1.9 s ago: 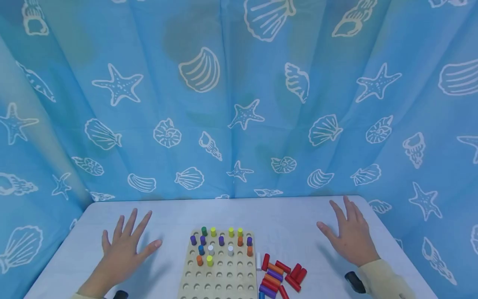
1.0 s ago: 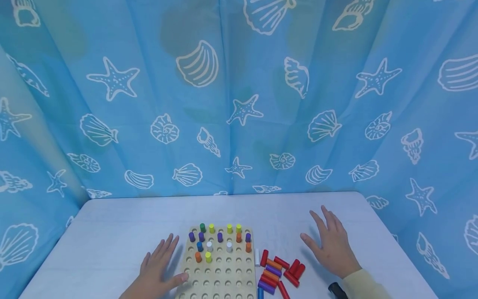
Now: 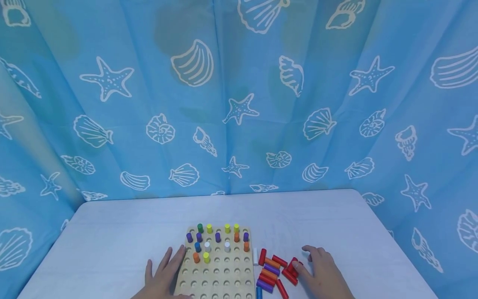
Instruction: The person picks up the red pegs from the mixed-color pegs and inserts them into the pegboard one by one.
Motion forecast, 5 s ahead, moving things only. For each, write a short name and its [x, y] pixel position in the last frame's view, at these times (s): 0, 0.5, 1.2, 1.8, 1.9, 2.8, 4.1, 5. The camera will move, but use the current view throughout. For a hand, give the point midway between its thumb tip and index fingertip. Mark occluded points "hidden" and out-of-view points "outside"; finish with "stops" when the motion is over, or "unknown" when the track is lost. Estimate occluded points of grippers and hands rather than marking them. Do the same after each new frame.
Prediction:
red wooden peg: [297, 269] [299, 267] [299, 268] [299, 270] [301, 268] [287, 259] [241, 260] [213, 265]
right hand: [298, 254] [297, 262] [298, 262] [299, 261] [301, 259] [287, 250] [241, 255] [214, 260]

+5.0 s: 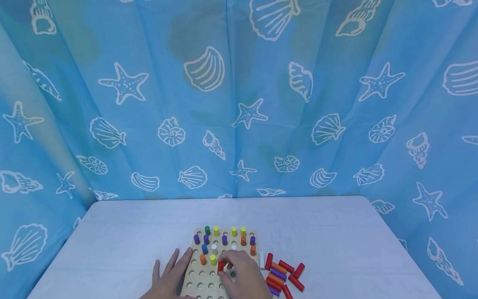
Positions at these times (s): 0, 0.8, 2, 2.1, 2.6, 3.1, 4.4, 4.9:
red wooden peg: [220, 267] [206, 268] [193, 269] stops
right hand: [221, 262] [207, 265] [197, 266] [196, 266] [194, 265] [195, 265] [220, 252] [232, 250]

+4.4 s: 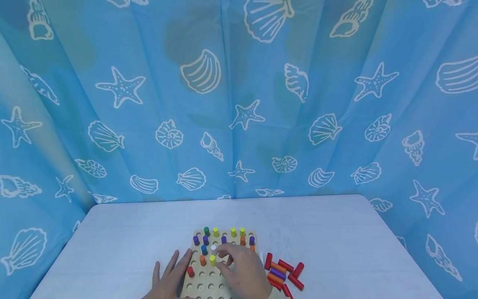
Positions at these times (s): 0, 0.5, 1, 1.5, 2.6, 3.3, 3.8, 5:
red wooden peg: [268, 261] [268, 261] [268, 261] [268, 261] [268, 261] [269, 259] [269, 258] [267, 251]
right hand: [220, 253] [231, 250] [244, 248] [253, 244] [268, 250] [269, 254] [269, 254] [267, 249]

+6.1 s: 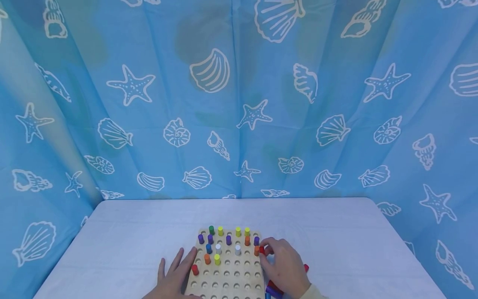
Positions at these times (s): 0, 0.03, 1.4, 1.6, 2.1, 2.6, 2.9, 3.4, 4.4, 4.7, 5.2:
red wooden peg: [261, 250] [261, 250] [241, 255] [238, 255] [229, 258] [222, 261] [217, 265] [211, 269] [209, 270] stops
right hand: [262, 246] [261, 246] [242, 253] [238, 253] [229, 254] [222, 257] [218, 261] [213, 264] stops

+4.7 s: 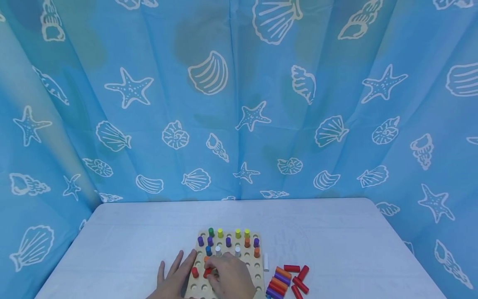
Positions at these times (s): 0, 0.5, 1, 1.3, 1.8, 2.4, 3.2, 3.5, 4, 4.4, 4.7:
right hand: [211, 267] [209, 268] [208, 268] [208, 268] [211, 266] [218, 260] [240, 256] [247, 255] [256, 253] [264, 253] [269, 252]

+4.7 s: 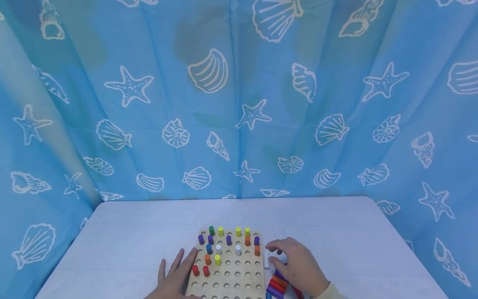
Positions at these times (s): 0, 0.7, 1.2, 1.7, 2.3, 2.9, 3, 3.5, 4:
red wooden peg: [292, 266] [292, 266] [292, 266] [292, 266] [291, 266] [290, 264] [289, 263] [286, 259] [282, 257]
right hand: [269, 250] [282, 249] [285, 254] [287, 259] [288, 261] [288, 261] [287, 260] [284, 257] [281, 255]

